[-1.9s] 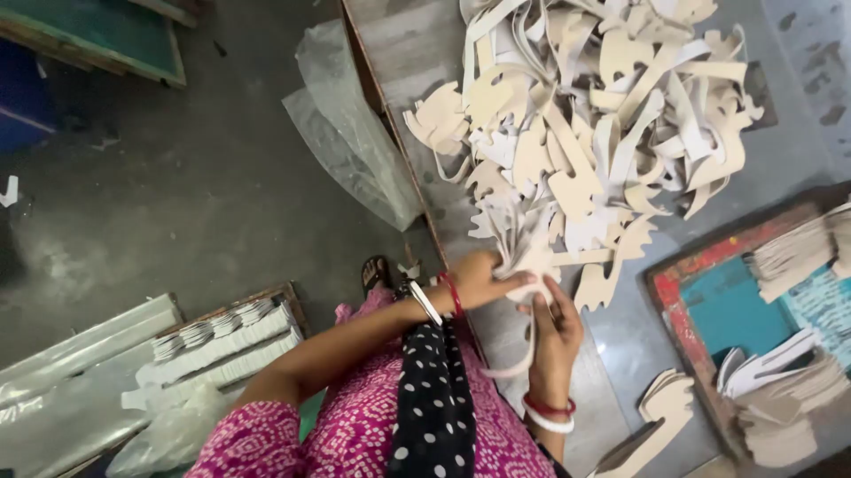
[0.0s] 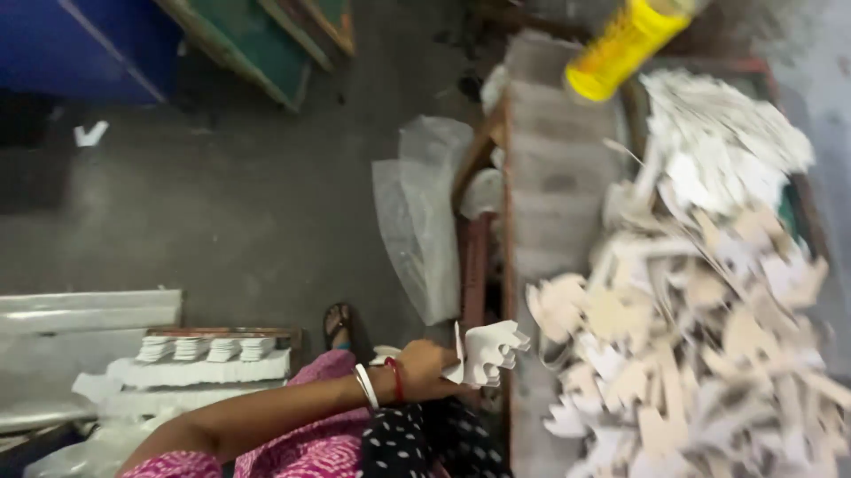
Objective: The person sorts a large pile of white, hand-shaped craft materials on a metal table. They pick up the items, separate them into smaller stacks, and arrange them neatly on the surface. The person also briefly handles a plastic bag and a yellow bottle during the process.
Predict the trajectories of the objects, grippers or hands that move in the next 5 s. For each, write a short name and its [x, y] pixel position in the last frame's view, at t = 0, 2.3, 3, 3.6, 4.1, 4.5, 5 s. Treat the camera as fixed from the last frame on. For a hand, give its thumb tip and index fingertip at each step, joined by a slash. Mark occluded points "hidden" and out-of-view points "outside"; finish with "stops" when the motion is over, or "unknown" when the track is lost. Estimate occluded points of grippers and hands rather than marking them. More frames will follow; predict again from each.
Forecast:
bunch of hand-shaped cutouts: [484, 353] [315, 158] [280, 99] [250, 45] [305, 79] [357, 118] [239, 94]
translucent plastic bag: [420, 212] [420, 212] [400, 194] [385, 160] [372, 104] [393, 142] [384, 182]
puffy clear plastic bag: hidden [323, 130] [287, 50] [277, 32] outside [341, 48] [342, 105]
left hand: [465, 385]/[456, 364] [336, 168]/[336, 170] [314, 113]/[311, 126] [283, 55]/[274, 55] [316, 116]/[308, 111] [366, 152]/[366, 152] [262, 96]/[268, 96]

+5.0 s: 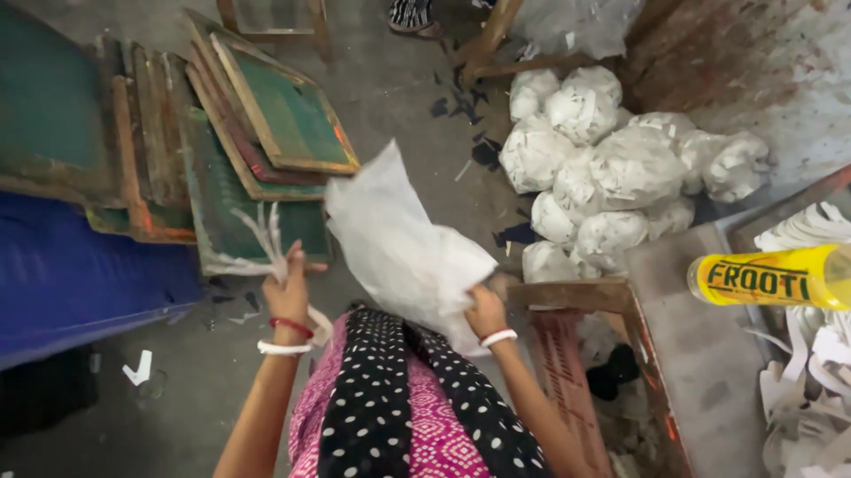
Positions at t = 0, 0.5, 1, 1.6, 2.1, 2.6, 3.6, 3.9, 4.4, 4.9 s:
bunch of hand-shaped cutouts: [270, 252] [393, 219] [478, 363] outside outside outside outside outside [439, 441] outside
translucent plastic bag: [419, 266] [463, 365] [480, 427] outside outside outside hidden hidden hidden hidden
left hand: [296, 251]/[300, 242] [403, 255]/[407, 240] [478, 401]/[486, 382] outside outside outside outside outside [446, 465]/[434, 466] outside
right hand: [471, 306]/[468, 288] [464, 423]/[476, 417] outside/[461, 470] outside outside outside outside outside unknown

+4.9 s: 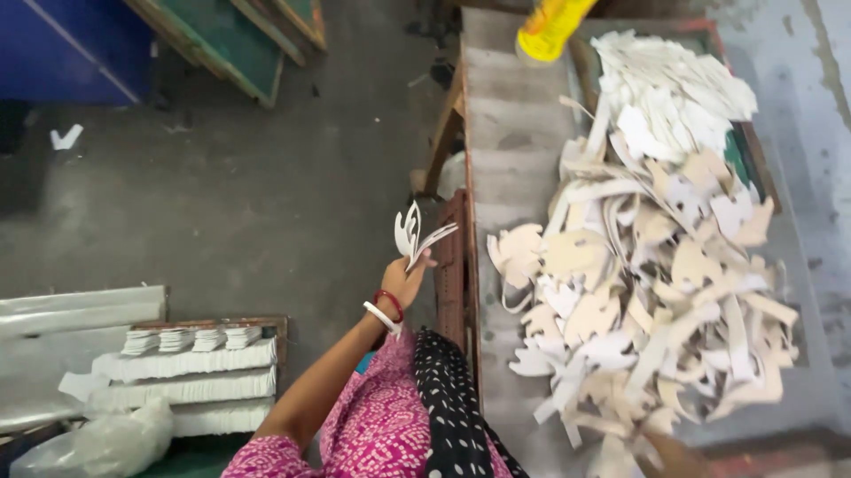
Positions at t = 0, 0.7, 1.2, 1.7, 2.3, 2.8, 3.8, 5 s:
bunch of hand-shaped cutouts: [415, 242] [446, 262] [535, 358] [517, 337] [526, 338] outside outside [559, 394]
left hand: [426, 253]/[430, 264] [462, 271]/[470, 291] [548, 376]/[544, 390] [533, 342]/[533, 363] [542, 363]/[533, 376] outside outside [573, 414]/[565, 422]

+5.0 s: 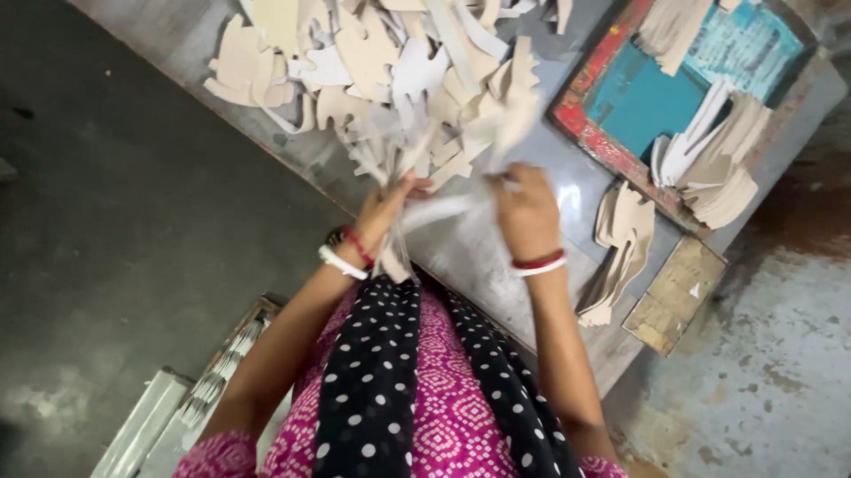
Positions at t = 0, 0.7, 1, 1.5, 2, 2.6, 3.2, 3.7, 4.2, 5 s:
bunch of hand-shaped cutouts: [391, 173] [390, 173] [410, 173] [372, 152] [635, 192] [646, 223] [648, 225] [645, 219] [644, 219] [634, 221]
beige hand-shaped cutout: [485, 159] [430, 171] [430, 169] hidden hidden hidden hidden hidden hidden hidden
white and beige hand-shaped cutout: hidden [479, 138] [491, 144] [761, 242] [645, 237] [642, 272] [646, 267] [644, 268] [641, 269] [644, 277]
left hand: [410, 175]/[423, 185] [419, 177]/[425, 191] [420, 183]/[419, 207] [393, 161]/[414, 178] [641, 218]/[621, 225] [624, 232]/[629, 224] [630, 239]/[629, 225] [630, 239]/[627, 220] [630, 240]/[625, 225] [623, 241]/[614, 222]
right hand: [506, 191]/[496, 181] [445, 222]/[443, 201] [455, 175]/[450, 150] [685, 254]/[701, 240] [644, 265]/[655, 247] [620, 329]/[629, 303] [640, 270]/[661, 271] [649, 273]/[654, 283] [648, 264]/[653, 276] [649, 263]/[656, 269]

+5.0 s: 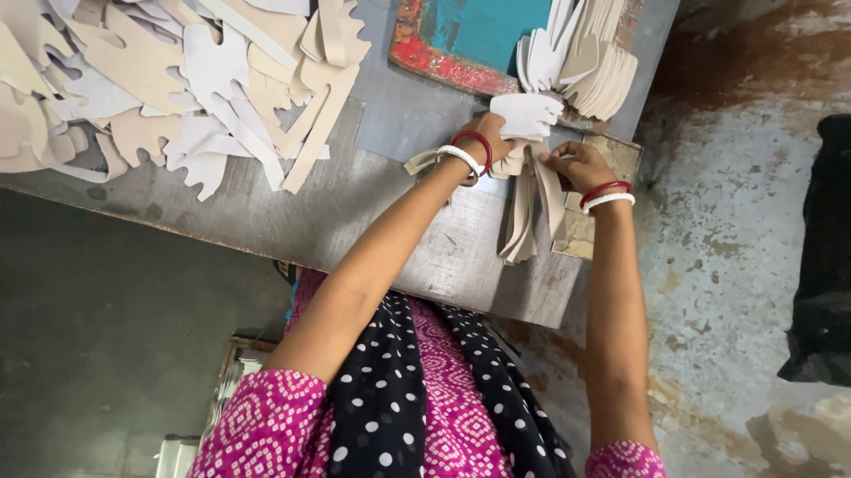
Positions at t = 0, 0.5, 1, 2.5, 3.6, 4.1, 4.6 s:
bunch of hand-shaped cutouts: [519, 118] [528, 112] [532, 114] [448, 50] [212, 205] [190, 206] [187, 203]
white and beige hand-shaped cutout: [543, 175] [536, 170] [535, 172] [508, 153] [508, 153] [508, 153] hidden
beige hand-shaped cutout: hidden hidden hidden hidden [430, 139] [414, 155] [473, 186]
left hand: [515, 145]/[501, 127] [513, 142]/[512, 119] [527, 141]/[515, 128] [450, 90]/[460, 98] [248, 208]/[272, 218] [234, 220]/[254, 229] [235, 214]/[255, 220]
right hand: [541, 159]/[551, 162] [535, 190]/[544, 190] [521, 199]/[540, 197] [515, 188]/[527, 169] [408, 176]/[442, 159] [420, 181]/[429, 177] [472, 173]/[481, 168]

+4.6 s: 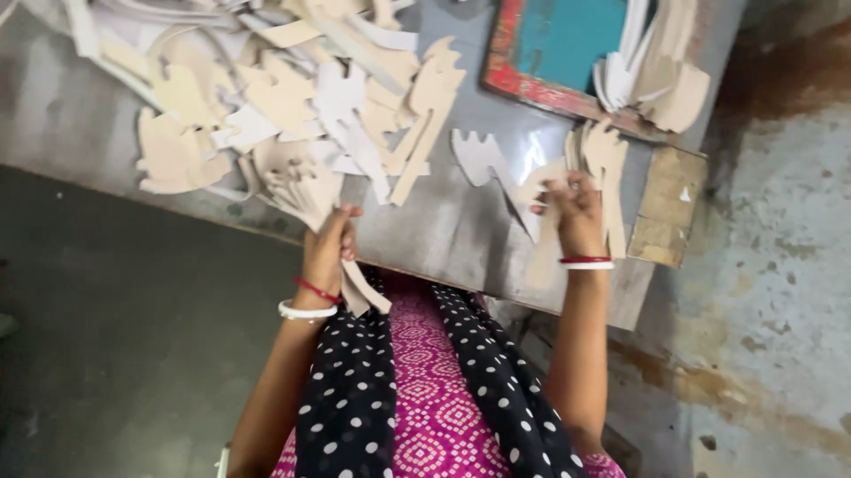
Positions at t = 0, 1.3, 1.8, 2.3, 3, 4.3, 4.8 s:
bunch of hand-shaped cutouts: [308, 197] [413, 200] [275, 250] [311, 230] [286, 239] [274, 249] [271, 248]
beige hand-shaped cutout: [543, 199] [601, 163] stops
beige hand-shaped cutout: [433, 82] [433, 82] [438, 90] [376, 207] hidden hidden hidden
beige hand-shaped cutout: hidden hidden hidden [406, 90] [406, 90] [428, 72] [428, 65]
left hand: [347, 209]/[360, 216] [418, 202]/[440, 197] [299, 227]/[308, 227] [360, 240]/[357, 231] [312, 232]/[348, 229] [304, 242]/[330, 240] [303, 241]/[330, 238]
right hand: [555, 185]/[564, 180] [450, 221]/[443, 194] [422, 134]/[451, 118] [375, 191]/[374, 188] [423, 150]/[460, 127] [441, 90]/[457, 70] [436, 83]/[467, 56]

